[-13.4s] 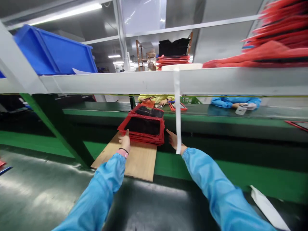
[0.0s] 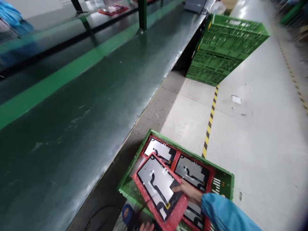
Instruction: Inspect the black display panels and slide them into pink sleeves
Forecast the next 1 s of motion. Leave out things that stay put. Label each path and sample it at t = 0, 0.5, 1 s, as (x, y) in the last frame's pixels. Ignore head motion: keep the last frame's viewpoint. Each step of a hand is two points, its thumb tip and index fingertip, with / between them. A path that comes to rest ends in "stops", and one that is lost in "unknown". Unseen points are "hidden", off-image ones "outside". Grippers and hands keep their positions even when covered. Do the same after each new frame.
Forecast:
bundle of silver-backed panels in pink sleeves: (159, 189) outside hidden

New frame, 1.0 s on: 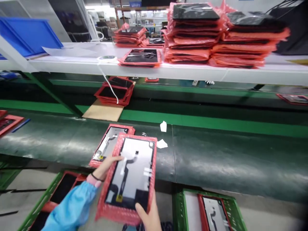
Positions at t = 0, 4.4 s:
bundle of silver-backed panels in pink sleeves: (131, 175) (163, 156)
left hand: (126, 157)/(125, 146) (225, 212)/(215, 189)
right hand: (133, 198)/(142, 180) (234, 211)/(231, 206)

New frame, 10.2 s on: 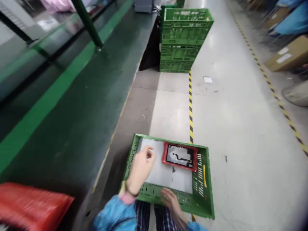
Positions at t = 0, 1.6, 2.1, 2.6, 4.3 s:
bundle of silver-backed panels in pink sleeves: (180, 156) hidden hidden hidden outside

